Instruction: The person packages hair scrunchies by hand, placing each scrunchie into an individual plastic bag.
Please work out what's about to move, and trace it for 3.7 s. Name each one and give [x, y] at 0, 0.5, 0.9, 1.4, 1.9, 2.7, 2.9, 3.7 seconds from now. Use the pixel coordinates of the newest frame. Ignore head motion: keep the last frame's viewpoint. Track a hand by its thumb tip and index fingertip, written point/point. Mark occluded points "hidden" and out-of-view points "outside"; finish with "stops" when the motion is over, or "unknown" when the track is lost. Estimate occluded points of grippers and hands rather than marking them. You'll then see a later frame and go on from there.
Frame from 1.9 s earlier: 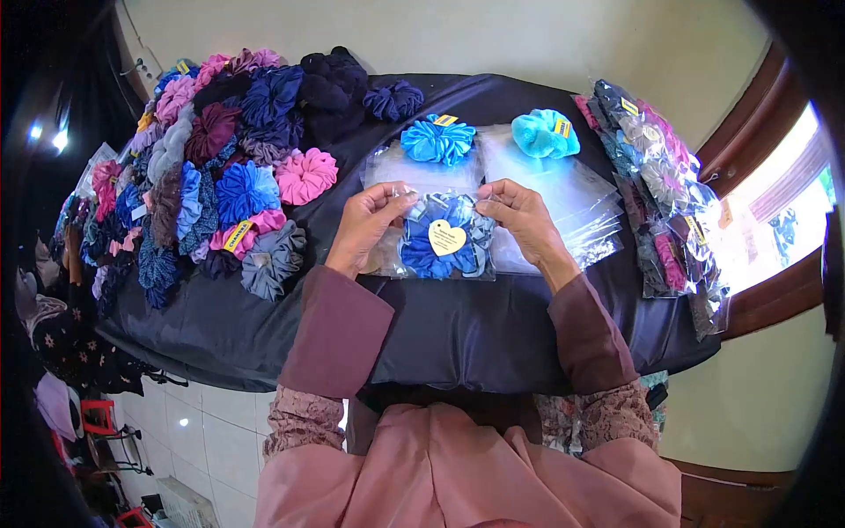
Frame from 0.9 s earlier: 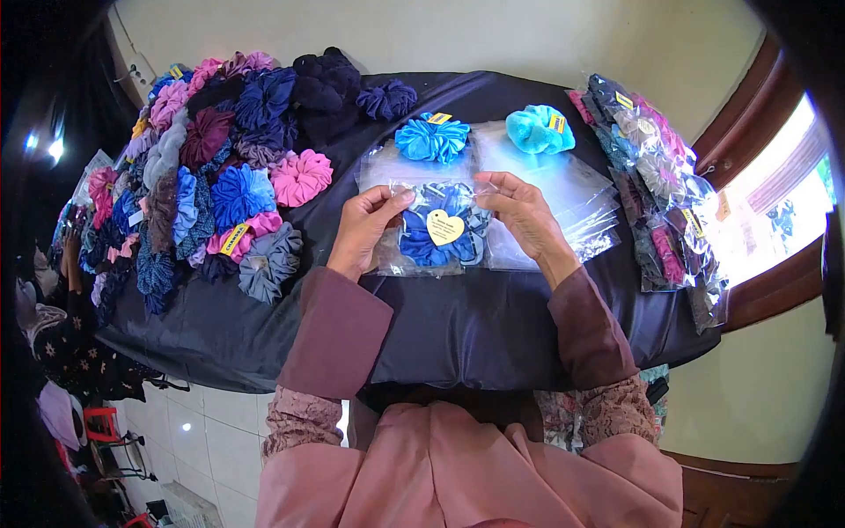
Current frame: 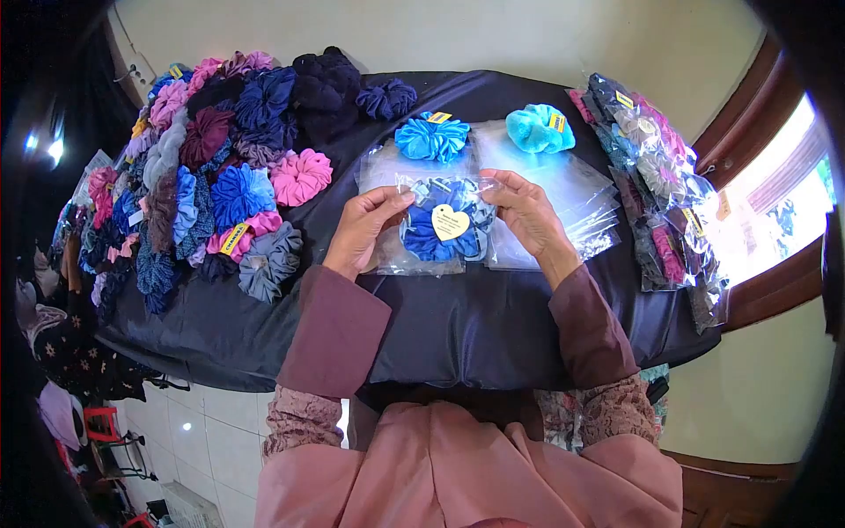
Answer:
blue scrunchie in clear bag with heart tag: [446, 222] [445, 219] [443, 213] [446, 204] [458, 187] [457, 210] [458, 211] [673, 160]
left hand: [407, 198]/[412, 196] [406, 200]/[413, 197] [401, 193]/[405, 189] [406, 190]/[408, 183] [450, 224]/[443, 185] [404, 193]/[421, 190] [406, 193]/[423, 190] [424, 201]/[439, 194]
right hand: [488, 193]/[482, 174] [490, 189]/[482, 171] [488, 188]/[478, 175] [489, 188]/[484, 171] [467, 211]/[463, 190] [499, 179]/[486, 167] [497, 180]/[484, 180] [702, 180]/[701, 175]

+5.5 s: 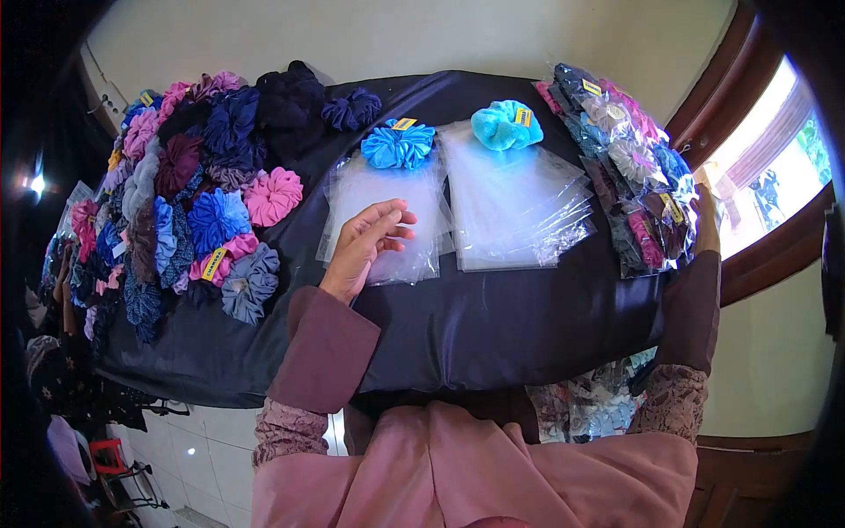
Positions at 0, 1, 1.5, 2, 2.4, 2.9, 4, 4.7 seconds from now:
black plastic cover: hidden hidden hidden [647, 375] [648, 372] [698, 366] [470, 59] [402, 67]
left hand: [393, 214]/[406, 206] [379, 206]/[389, 197] [391, 213]/[398, 204] [399, 219]/[405, 209] [402, 221]/[407, 212] [405, 222]/[410, 213] [379, 95]/[394, 53] [347, 64]/[391, 67]
right hand: [698, 182]/[695, 182] [592, 114]/[578, 100] [721, 259]/[729, 243] [661, 373]/[676, 375] [641, 370]/[662, 373] [706, 362]/[711, 364] [537, 62]/outside [494, 30]/[417, 16]

